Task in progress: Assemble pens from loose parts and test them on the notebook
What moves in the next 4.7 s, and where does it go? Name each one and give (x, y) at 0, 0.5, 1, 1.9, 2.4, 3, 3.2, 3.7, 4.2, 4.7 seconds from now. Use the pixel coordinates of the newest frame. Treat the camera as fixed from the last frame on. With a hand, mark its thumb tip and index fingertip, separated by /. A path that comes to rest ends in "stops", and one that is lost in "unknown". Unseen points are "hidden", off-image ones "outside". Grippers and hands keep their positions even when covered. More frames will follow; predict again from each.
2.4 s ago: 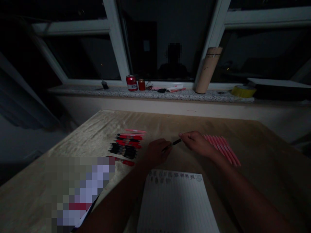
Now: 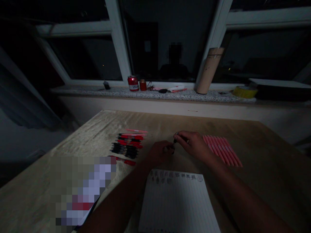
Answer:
black retractable pen: (173, 144) (173, 144) (174, 144) (173, 144) (171, 138) (166, 135) (187, 140) (195, 145) (189, 149) (191, 167)
left hand: (172, 151)/(174, 149) (173, 151)/(174, 150) (173, 151)/(174, 149) (172, 152)/(173, 149) (171, 147)/(172, 145) (161, 136)/(161, 139) (158, 135)/(160, 138) (165, 139)/(165, 142) (172, 146)/(171, 146) (176, 156)/(175, 157)
right hand: (175, 137)/(175, 142) (175, 139)/(175, 143) (175, 138)/(177, 143) (175, 139)/(175, 144) (173, 143)/(171, 143) (178, 138)/(179, 139) (193, 123)/(190, 125) (200, 125)/(200, 131) (194, 134)/(189, 142) (181, 166)/(183, 170)

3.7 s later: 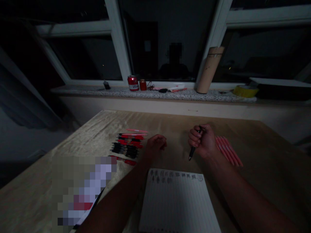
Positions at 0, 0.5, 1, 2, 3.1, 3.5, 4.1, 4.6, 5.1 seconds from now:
black retractable pen: (195, 144) (190, 148) (192, 167) (194, 169) (194, 170) (194, 169) (196, 166) (193, 153) (192, 152)
left hand: (165, 139)/(165, 141) (172, 145)/(171, 146) (176, 156)/(176, 156) (176, 155)/(175, 156) (176, 156)/(175, 156) (176, 156)/(175, 156) (177, 157)/(176, 157) (182, 158)/(180, 161) (180, 157)/(177, 160)
right hand: (200, 125)/(200, 131) (195, 134)/(189, 142) (182, 166)/(184, 170) (178, 172)/(187, 177) (180, 174)/(188, 177) (181, 173)/(189, 175) (181, 168)/(191, 172) (209, 141)/(194, 151) (209, 140)/(200, 150)

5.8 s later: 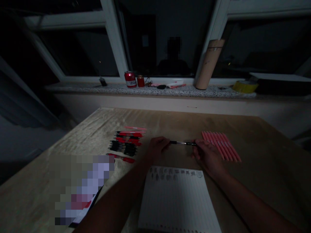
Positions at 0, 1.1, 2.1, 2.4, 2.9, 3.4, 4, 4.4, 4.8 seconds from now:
black retractable pen: (182, 143) (212, 128) (215, 132) stops
left hand: (170, 140)/(167, 148) (198, 128)/(195, 133) (200, 131)/(200, 136) (200, 131)/(199, 136) (199, 132)/(199, 134) (194, 135)/(192, 134) (164, 151)/(164, 153) (148, 153)/(151, 151) (135, 154)/(136, 155)
right hand: (196, 141)/(194, 143) (230, 126)/(227, 129) (231, 132)/(227, 134) (231, 132)/(227, 133) (231, 132)/(228, 133) (232, 127)/(228, 128) (169, 146)/(169, 152) (168, 152)/(166, 155) (170, 153)/(169, 156)

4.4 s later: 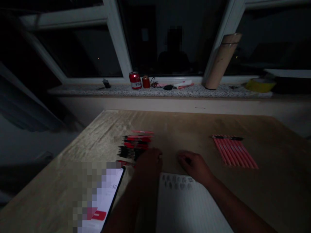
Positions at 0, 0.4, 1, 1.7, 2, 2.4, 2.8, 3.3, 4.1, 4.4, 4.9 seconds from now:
black retractable pen: hidden hidden (195, 150) (195, 157) stops
left hand: (160, 159)/(161, 157) (145, 161)/(147, 160) (197, 134)/(194, 133) (194, 141)/(191, 137) stops
right hand: (180, 158)/(178, 161) (182, 159)/(181, 161) (193, 145)/(189, 144) (193, 145)/(191, 148) stops

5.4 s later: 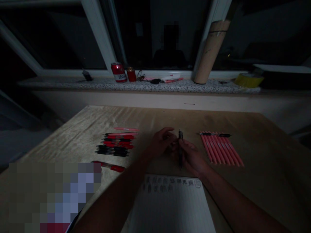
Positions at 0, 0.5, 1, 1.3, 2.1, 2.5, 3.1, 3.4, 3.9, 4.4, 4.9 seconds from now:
black retractable pen: (180, 148) (180, 139) (176, 143) (178, 148) (176, 148) (177, 147) (177, 147) (176, 148) (178, 147) stops
left hand: (175, 137)/(175, 131) (166, 142)/(164, 148) (163, 143)/(161, 148) (165, 146)/(163, 151) (165, 141)/(160, 152) (165, 143)/(160, 151) (165, 142)/(163, 149) (165, 142)/(163, 150) (163, 139)/(159, 148) (158, 140)/(156, 138) (157, 141)/(158, 139)
right hand: (179, 140)/(176, 142) (184, 138)/(182, 138) (177, 148)/(175, 144) (175, 151)/(170, 146) (174, 152)/(171, 149) (175, 151)/(172, 147) (175, 152)/(172, 146) (176, 151)/(172, 147) (177, 150)/(174, 147) stops

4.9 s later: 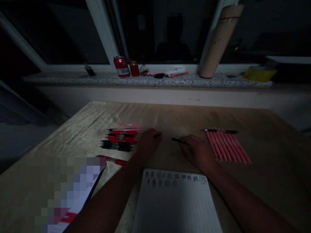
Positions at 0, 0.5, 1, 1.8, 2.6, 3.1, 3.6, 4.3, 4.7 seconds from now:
left hand: (161, 136)/(162, 135) (162, 136)/(162, 135) (161, 137)/(163, 134) (168, 141)/(170, 139) (164, 139)/(165, 137) (164, 137)/(164, 135) (164, 137)/(164, 135) (168, 140)/(169, 137) (162, 138)/(163, 137)

